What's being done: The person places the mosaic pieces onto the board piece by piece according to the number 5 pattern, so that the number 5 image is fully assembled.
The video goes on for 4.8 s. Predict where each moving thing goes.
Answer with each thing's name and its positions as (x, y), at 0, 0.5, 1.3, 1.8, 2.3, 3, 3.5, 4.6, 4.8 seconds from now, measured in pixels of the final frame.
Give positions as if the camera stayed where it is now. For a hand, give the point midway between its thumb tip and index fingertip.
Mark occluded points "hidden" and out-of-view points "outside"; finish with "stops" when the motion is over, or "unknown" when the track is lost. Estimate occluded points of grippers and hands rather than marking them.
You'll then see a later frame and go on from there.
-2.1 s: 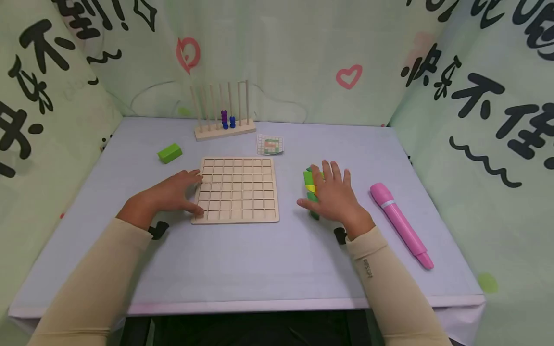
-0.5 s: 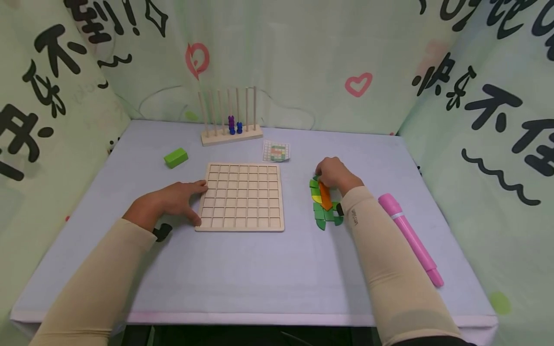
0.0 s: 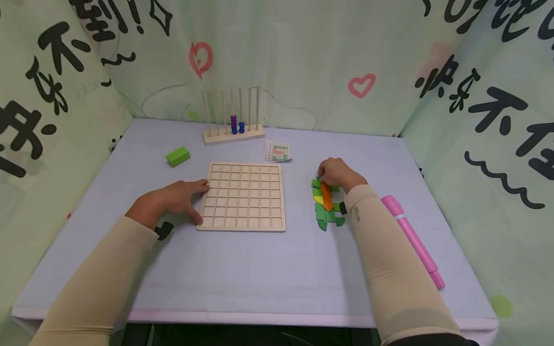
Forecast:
dark green quarter-circle tile: (319, 178) (319, 177) (271, 176) (237, 178) stops
right hand: (326, 178) (326, 178) (276, 174) (245, 176) (244, 173) (243, 173) (251, 175) (327, 181) (332, 184)

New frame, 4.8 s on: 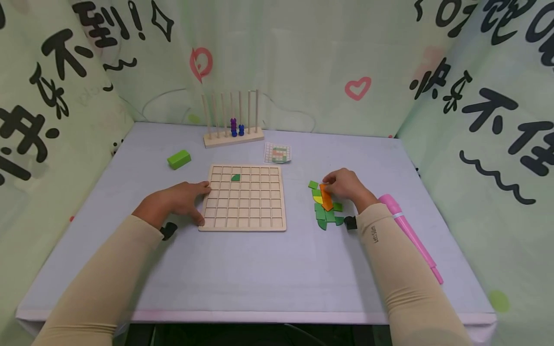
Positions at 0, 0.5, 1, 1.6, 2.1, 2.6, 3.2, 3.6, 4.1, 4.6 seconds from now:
orange square tile: (324, 187) (325, 187) (325, 187) (315, 181) (280, 183) (248, 183) (234, 183) stops
right hand: (330, 184) (332, 186) (334, 186) (323, 181) (287, 183) (258, 184) (245, 181) (245, 183) (243, 182) (250, 185)

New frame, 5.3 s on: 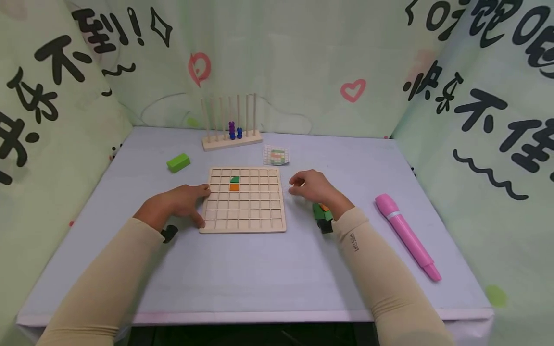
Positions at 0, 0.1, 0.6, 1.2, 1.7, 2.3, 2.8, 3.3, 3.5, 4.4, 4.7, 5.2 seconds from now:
orange square tile: (325, 209) (325, 209) (326, 205) (325, 203) (317, 198) (287, 193) (254, 193) (236, 194) stops
right hand: (297, 187) (305, 187) (331, 204) (331, 203) (324, 196) (295, 193) (264, 192) (246, 190) (243, 191) (243, 193) (243, 194) (275, 192)

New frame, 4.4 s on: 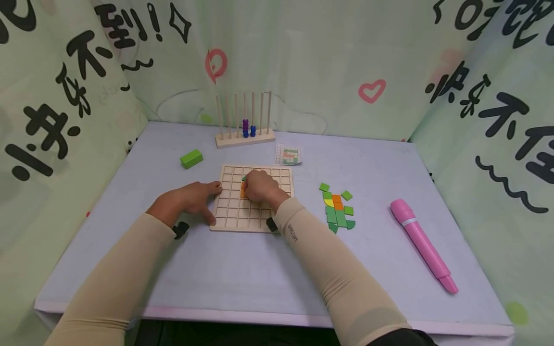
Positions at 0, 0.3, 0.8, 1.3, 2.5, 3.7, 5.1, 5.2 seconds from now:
orange square tile: (337, 199) (337, 199) (337, 199) hidden (338, 199) (275, 196) (254, 195) (255, 195)
right hand: (255, 192) (255, 193) (287, 192) (332, 194) (345, 198) (283, 194) (264, 191) (264, 191)

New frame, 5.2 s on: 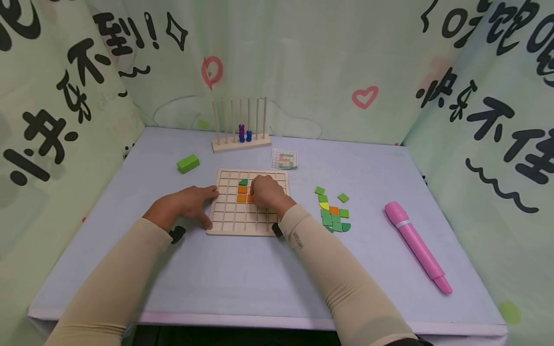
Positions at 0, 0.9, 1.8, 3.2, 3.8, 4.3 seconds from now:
orange square tile: (334, 210) hidden (333, 209) (319, 199) (278, 199) (262, 197)
right hand: (260, 194) (307, 197) (341, 208) (327, 199) (286, 199) (271, 196)

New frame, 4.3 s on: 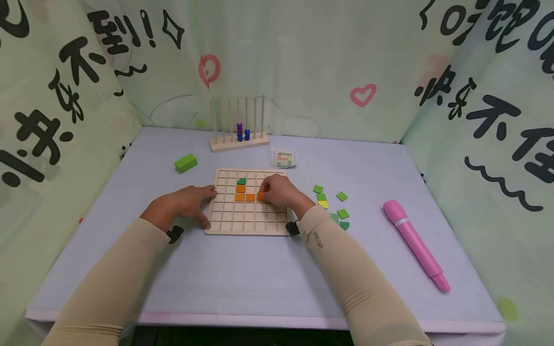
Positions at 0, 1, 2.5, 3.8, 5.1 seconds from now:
light green square tile: (319, 189) (319, 189) (318, 187) (300, 186) (250, 181)
right hand: (269, 195) (268, 195) (324, 185) (308, 185) (260, 178)

